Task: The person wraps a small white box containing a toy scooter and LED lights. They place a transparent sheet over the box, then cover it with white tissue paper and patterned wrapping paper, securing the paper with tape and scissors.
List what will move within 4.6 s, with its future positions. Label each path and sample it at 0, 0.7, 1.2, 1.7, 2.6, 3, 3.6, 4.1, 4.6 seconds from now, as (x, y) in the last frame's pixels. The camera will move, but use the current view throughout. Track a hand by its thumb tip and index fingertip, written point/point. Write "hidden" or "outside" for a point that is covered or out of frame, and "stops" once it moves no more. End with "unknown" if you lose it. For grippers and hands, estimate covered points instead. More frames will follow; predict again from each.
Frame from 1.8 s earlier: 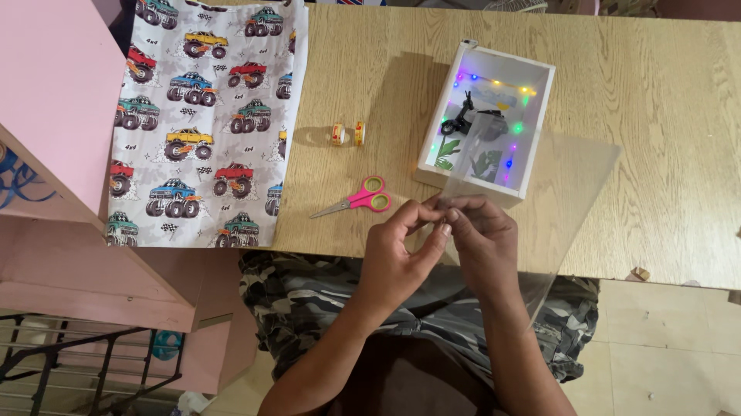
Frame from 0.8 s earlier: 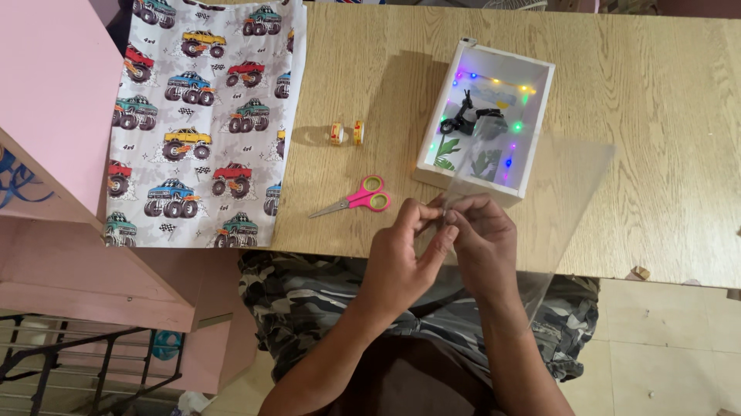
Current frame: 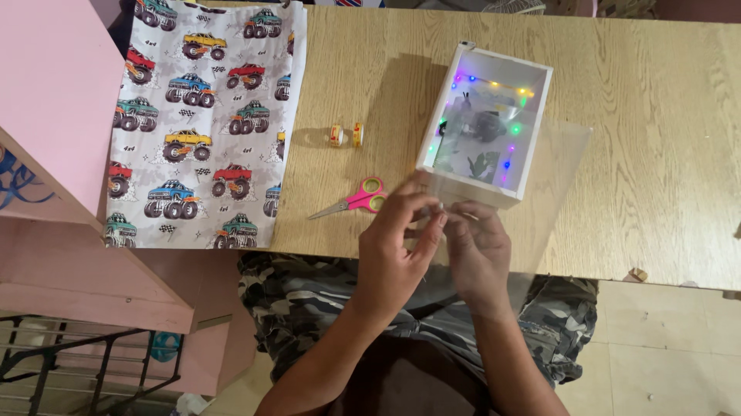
clear plastic sheet: (500, 196) (496, 194) (496, 174) (505, 146) (519, 161) (530, 165) (551, 166) (547, 167) (544, 166)
left hand: (442, 218)/(432, 200) (481, 259)/(477, 198) (459, 284)/(437, 204) (443, 247)/(420, 199) (410, 215)/(419, 214) (419, 221)/(422, 207) (425, 224)/(428, 224) stops
right hand: (456, 223)/(456, 206) (471, 226)/(471, 195) (463, 209)/(468, 163) (446, 227)/(446, 186) (447, 227)/(446, 188) (442, 225)/(444, 196) (434, 222)/(441, 210) stops

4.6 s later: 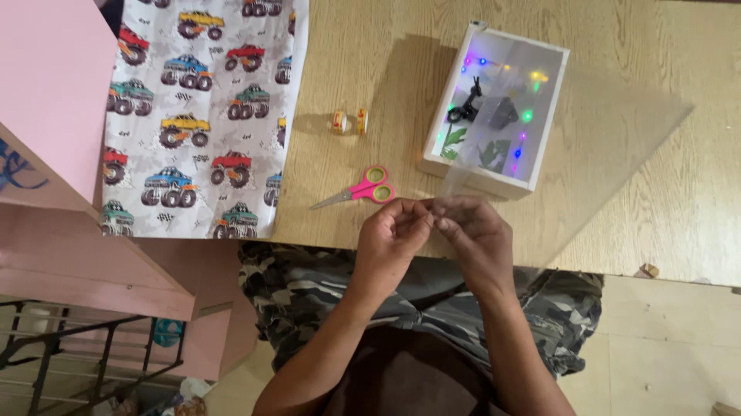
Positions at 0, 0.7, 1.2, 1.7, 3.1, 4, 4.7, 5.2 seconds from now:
clear plastic sheet: (558, 156) (564, 158) (567, 158) (562, 156) (569, 180) (566, 180) (571, 171) (581, 180)
left hand: (431, 218)/(428, 219) (437, 222)/(439, 221) (438, 223)/(441, 218) (435, 222)/(433, 218) (438, 222)/(440, 215) (442, 219)/(439, 215) (451, 222)/(451, 219) (445, 221)/(446, 217)
right hand: (438, 219)/(444, 204) (444, 219)/(452, 202) (443, 223)/(447, 203) (445, 221)/(452, 204) (446, 223)/(448, 202) (449, 221)/(451, 207) (456, 217)/(457, 204) (453, 219)/(459, 213)

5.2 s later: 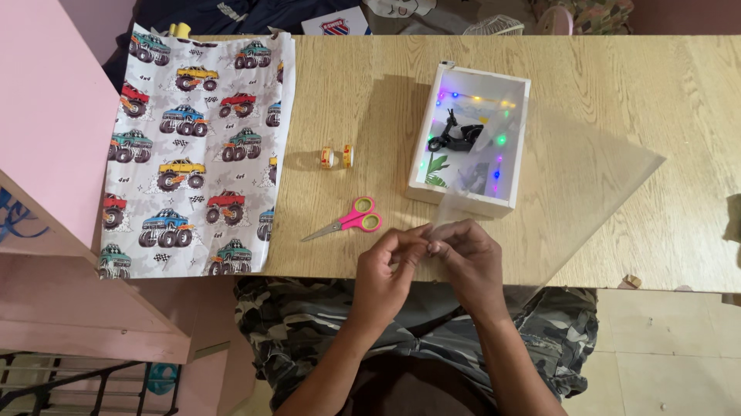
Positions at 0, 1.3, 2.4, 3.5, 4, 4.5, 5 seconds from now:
clear plastic sheet: (542, 202) (538, 208) (538, 199) (475, 202) (473, 190) (420, 190) (398, 174)
left hand: (424, 246)/(425, 242) (437, 265)/(431, 232) (439, 271)/(438, 244) (410, 253)/(412, 247) (422, 255)/(417, 258) (378, 240)/(372, 245) (352, 231)/(348, 237)
right hand: (434, 244)/(438, 238) (440, 242)/(439, 225) (439, 242)/(436, 235) (434, 268)/(427, 249) (429, 278)/(430, 234) (476, 347)/(448, 316) (507, 225)/(511, 203)

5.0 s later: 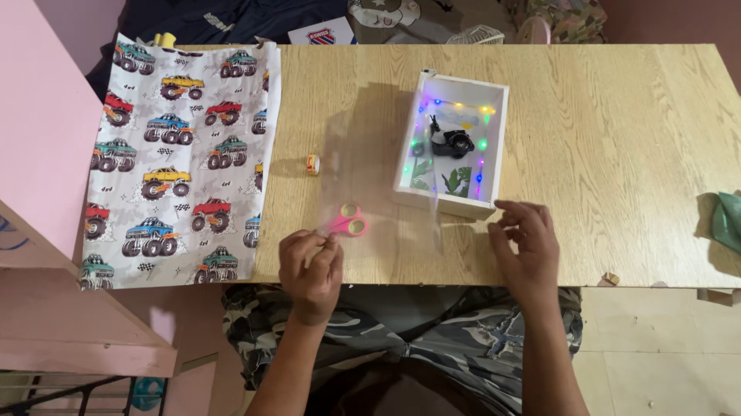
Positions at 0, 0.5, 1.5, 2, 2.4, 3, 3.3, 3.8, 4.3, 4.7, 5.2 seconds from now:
clear plastic sheet: (383, 179) (389, 184) (406, 119) (412, 120) (414, 119) (413, 115) (408, 114) (404, 113) (404, 111) (399, 111) (378, 108)
white box with toy scooter and LED lights: (452, 143) (459, 142) (539, 202) (490, 266) (469, 259) (462, 248) (458, 241) (455, 237) (458, 237) (459, 230) (451, 216)
left hand: (340, 236)/(336, 241) (347, 234)/(343, 236) (380, 168)/(380, 155) (395, 183)/(397, 165) (395, 180)/(396, 160) (392, 185)/(392, 167) (391, 184)/(390, 168) (383, 182)/(384, 165) (372, 186)/(385, 165) (382, 197)/(390, 169) (355, 174)/(377, 142)
right hand: (491, 226)/(493, 204) (481, 210)/(485, 196) (576, 299)/(593, 284) (548, 337)/(553, 321) (531, 322)/(531, 307) (529, 306)/(531, 292) (520, 299)/(525, 285) (519, 294)/(523, 282) (478, 315)/(473, 285) (473, 305)/(470, 293) (482, 286)/(475, 270)

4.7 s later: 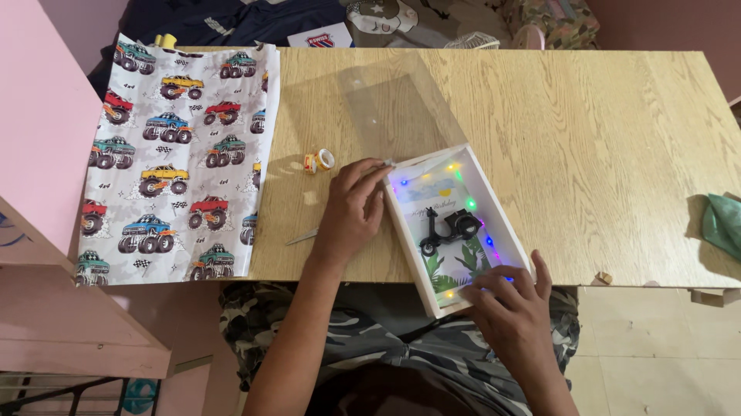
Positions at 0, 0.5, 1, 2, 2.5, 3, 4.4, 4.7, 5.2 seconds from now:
clear plastic sheet: (398, 110) (377, 107) (361, 120) (373, 126) (368, 128) (387, 127) stops
white box with toy scooter and LED lights: (456, 229) (449, 215) (457, 216) (488, 139) (476, 138) (424, 130) (394, 124) (396, 131) (392, 130)
left hand: (380, 195)/(388, 168) (354, 172)/(376, 140) (318, 99)/(303, 68) (315, 135)/(316, 122) (324, 147)/(322, 131) (328, 149)/(325, 132) (323, 135)/(313, 114) (324, 107)/(298, 90) (340, 102)/(319, 82)
right hand: (469, 305)/(466, 293) (479, 286)/(472, 270) (465, 313)/(500, 256) (528, 190)/(533, 167) (513, 182)/(521, 169) (463, 175)/(464, 159) (451, 169)/(481, 117) (465, 140)/(484, 105) (458, 119)/(464, 99)

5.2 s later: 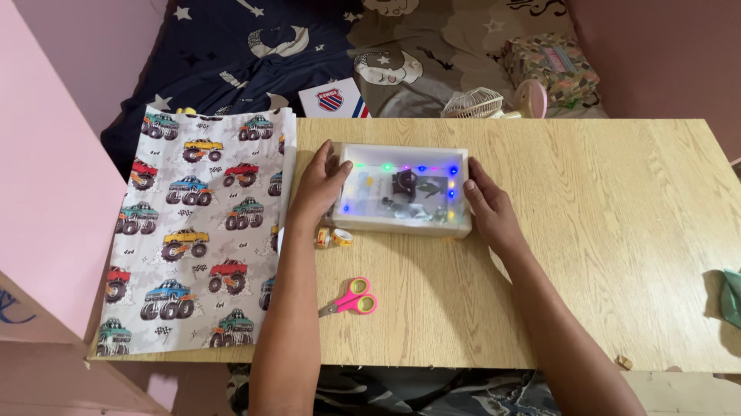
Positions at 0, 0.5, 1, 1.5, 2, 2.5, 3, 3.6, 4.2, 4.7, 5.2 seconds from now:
clear plastic sheet: (402, 186) (402, 187) (405, 195) (436, 187) (448, 187) (446, 181) (444, 188) (444, 188) (444, 188) (444, 188) hidden
white box with toy scooter and LED lights: (402, 188) (402, 188) (405, 197) (436, 189) (448, 189) (445, 185) (444, 191) (444, 191) (444, 191) (444, 191) hidden
monster truck wrapping paper sheet: (198, 225) (198, 225) (198, 225) (198, 225) (198, 225) (198, 225) (198, 225) (198, 225) (205, 227) (272, 224) (375, 213)
left hand: (351, 162)/(329, 140) (362, 163)/(341, 136) (355, 160)/(354, 136) (443, 268)/(419, 214) (413, 245)/(422, 215) (413, 241)/(412, 205) (407, 265)/(402, 221) (281, 317)/(248, 290) (247, 307)/(245, 299) (236, 314)/(243, 302) (196, 318)/(214, 303)
right hand: (467, 182)/(472, 160) (472, 188)/(476, 162) (469, 198)/(467, 171) (488, 231)/(499, 210) (486, 251)/(490, 236) (493, 244)/(492, 226) (492, 248)/(495, 227) (337, 303)/(327, 291) (290, 285)/(289, 265) (307, 266)/(314, 265) (578, 237)/(585, 240)

